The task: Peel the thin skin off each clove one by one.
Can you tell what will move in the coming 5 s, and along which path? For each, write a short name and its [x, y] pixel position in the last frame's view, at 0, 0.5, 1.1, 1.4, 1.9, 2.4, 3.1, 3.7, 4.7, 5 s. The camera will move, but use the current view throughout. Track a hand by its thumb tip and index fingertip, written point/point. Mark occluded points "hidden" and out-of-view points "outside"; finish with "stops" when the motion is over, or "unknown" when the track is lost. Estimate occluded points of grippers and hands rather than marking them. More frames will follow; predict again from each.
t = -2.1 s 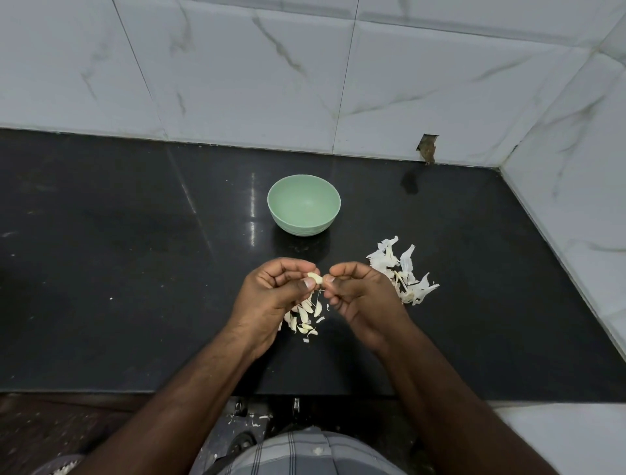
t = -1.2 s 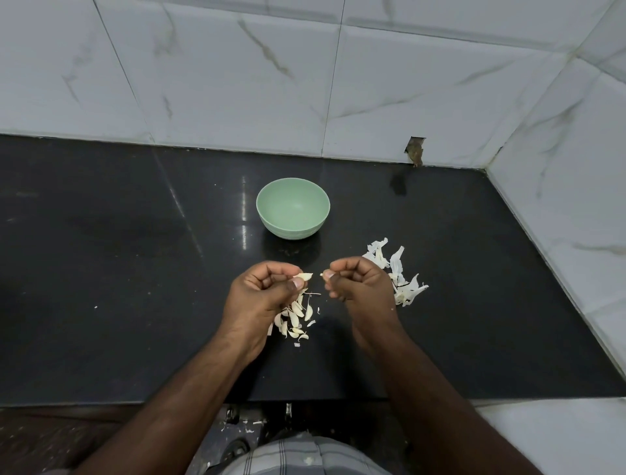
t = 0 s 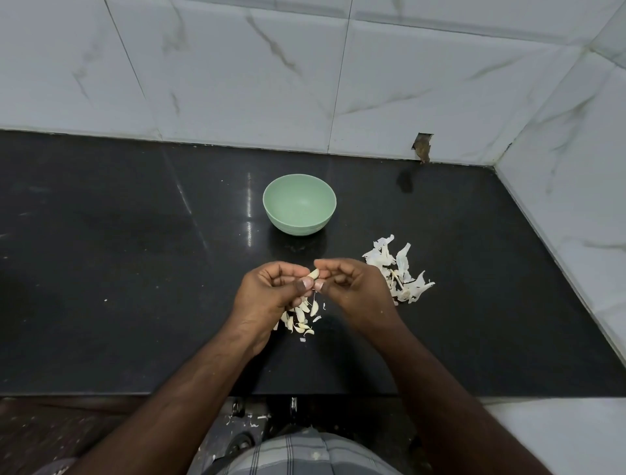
right hand: [315, 284]/[315, 262] [319, 280]/[318, 272] [326, 277]/[323, 264] [321, 280]/[317, 261] [319, 274]/[322, 267] [333, 274]/[336, 261] [316, 290]/[308, 269] [313, 280]/[317, 271] [321, 279]/[318, 265] [317, 275]/[318, 269]

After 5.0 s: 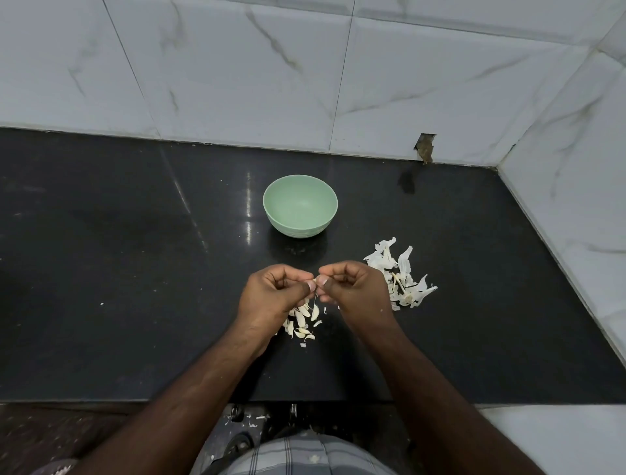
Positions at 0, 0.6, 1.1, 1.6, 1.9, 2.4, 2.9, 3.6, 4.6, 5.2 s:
garlic clove: [315, 282] [318, 272] [321, 277] [325, 280] [325, 278] [326, 284] [325, 281] [333, 278] [325, 282] [319, 277]
left hand: [313, 285]/[311, 281] [311, 275]/[311, 272] [314, 277]/[316, 276] [316, 280]/[316, 277] [316, 280]/[314, 276] [322, 286]/[319, 280] [318, 282]/[316, 275] [322, 274]/[327, 276] [319, 266]/[323, 279] [312, 262]/[316, 274]
right hand: [318, 280]/[320, 274] [315, 282]/[318, 260] [319, 283]/[319, 264] [334, 277]/[332, 275] [321, 280]/[324, 259] [322, 282]/[322, 266] [332, 276]/[328, 269] [337, 280]/[330, 264] [326, 291]/[323, 267] [331, 282]/[335, 280]

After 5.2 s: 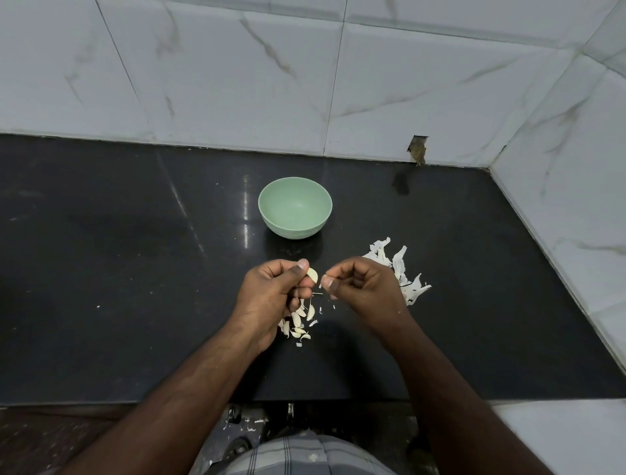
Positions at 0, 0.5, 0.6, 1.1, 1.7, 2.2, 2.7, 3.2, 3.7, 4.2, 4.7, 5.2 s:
green bowl: [295, 208] [295, 208] [295, 208] [294, 206] [291, 236] stops
garlic clove: [312, 275] [316, 283] [315, 282] [296, 265] [275, 246] stops
garlic clove: [311, 313] [311, 313] [311, 313] [311, 313] [311, 313] [310, 313] [317, 299] [317, 285] [323, 281] [321, 281] [318, 276] [314, 274]
left hand: [307, 262]/[311, 274] [313, 282]/[313, 279] [306, 282]/[305, 280] [262, 279]/[270, 269] [265, 282]/[273, 274] [268, 286]/[276, 275] [266, 277]/[275, 267] [317, 290]/[321, 281] [319, 285]/[323, 291] [315, 285]/[321, 282] [316, 282]/[315, 278] [312, 280]/[314, 277]
right hand: [325, 281]/[329, 279] [318, 285]/[315, 277] [317, 284]/[320, 282] [313, 229]/[306, 210] [317, 274]/[307, 261] [310, 308]/[302, 302] [322, 299]/[313, 287] [323, 283]/[323, 280] [329, 281]/[326, 277] [324, 284]/[324, 286] [323, 278]/[321, 281] [369, 289]/[357, 282]

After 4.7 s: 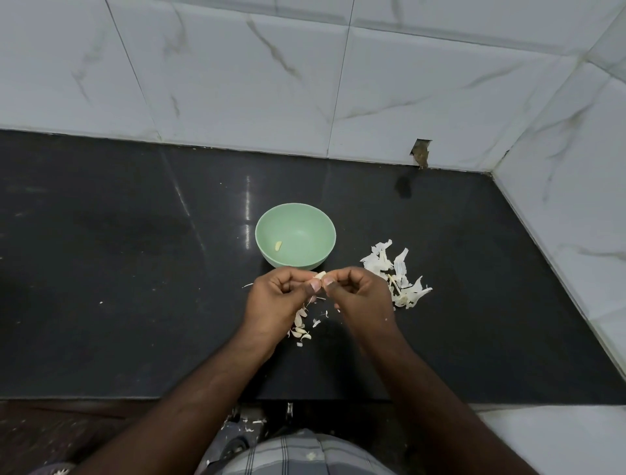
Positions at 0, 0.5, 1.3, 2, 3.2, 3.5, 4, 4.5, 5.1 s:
garlic clove: [320, 276] [316, 274] [313, 284] [320, 282] [313, 285] [314, 291] stops
right hand: [325, 278]/[323, 282] [370, 290]/[359, 283] [319, 278]/[311, 277] [327, 282]/[326, 268] [324, 287]/[321, 289] [324, 294]/[319, 295] [327, 289]/[322, 289] [349, 277]/[347, 278] [321, 296]/[319, 292]

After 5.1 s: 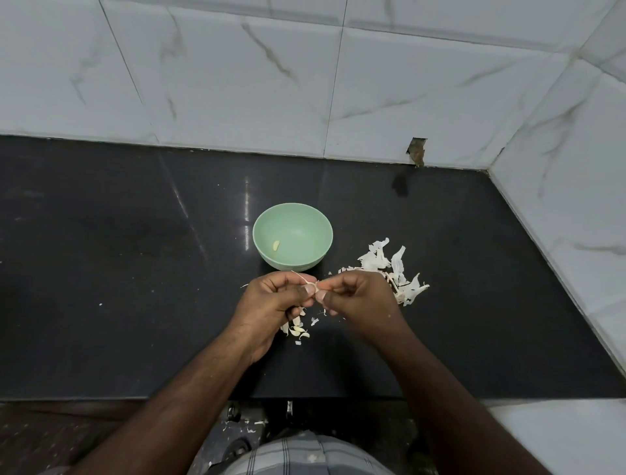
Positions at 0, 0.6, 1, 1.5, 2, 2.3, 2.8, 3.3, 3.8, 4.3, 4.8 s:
left hand: [313, 289]/[315, 285] [309, 289]/[312, 288] [314, 293]/[318, 289] [314, 289]/[312, 283] [309, 287]/[314, 285] [309, 280]/[312, 280] [311, 283]/[314, 281] [309, 277]/[307, 273] [312, 286]/[315, 274] [316, 289]/[312, 278] [311, 289]/[314, 280]
right hand: [318, 294]/[316, 290] [322, 295]/[318, 289] [335, 290]/[326, 279] [325, 292]/[322, 283] [320, 291]/[316, 284] [322, 285]/[317, 276] [330, 284]/[322, 268] [320, 281]/[319, 270] [349, 268]/[344, 259] [323, 285]/[319, 280] [322, 288]/[318, 290]

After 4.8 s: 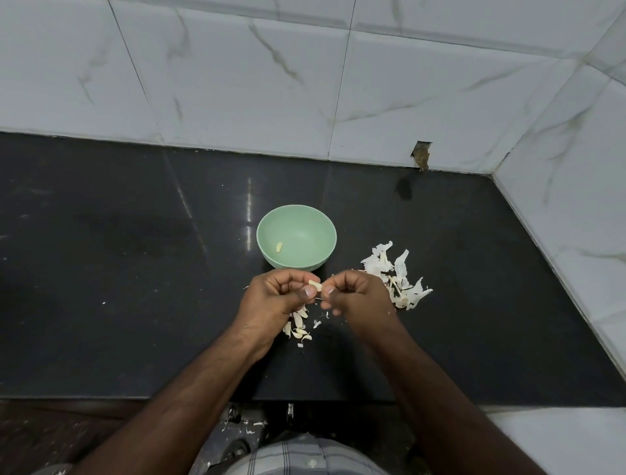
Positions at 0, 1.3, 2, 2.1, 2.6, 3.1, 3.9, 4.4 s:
garlic clove: [316, 286] [319, 286] [319, 279] [315, 278] [315, 285] [320, 287] [314, 258] [286, 264]
left hand: [314, 291]/[318, 282] [315, 290]/[320, 283] [310, 280]/[311, 283] [309, 279]/[311, 281] [311, 289]/[319, 279] [314, 288]/[314, 283] [281, 284]/[284, 277] [272, 292]/[275, 285]
right hand: [326, 291]/[322, 293] [326, 291]/[324, 288] [334, 278]/[329, 280] [339, 275]/[339, 275] [338, 283]/[332, 264] [328, 281]/[321, 279] [320, 259]/[321, 260] [310, 313]/[310, 317]

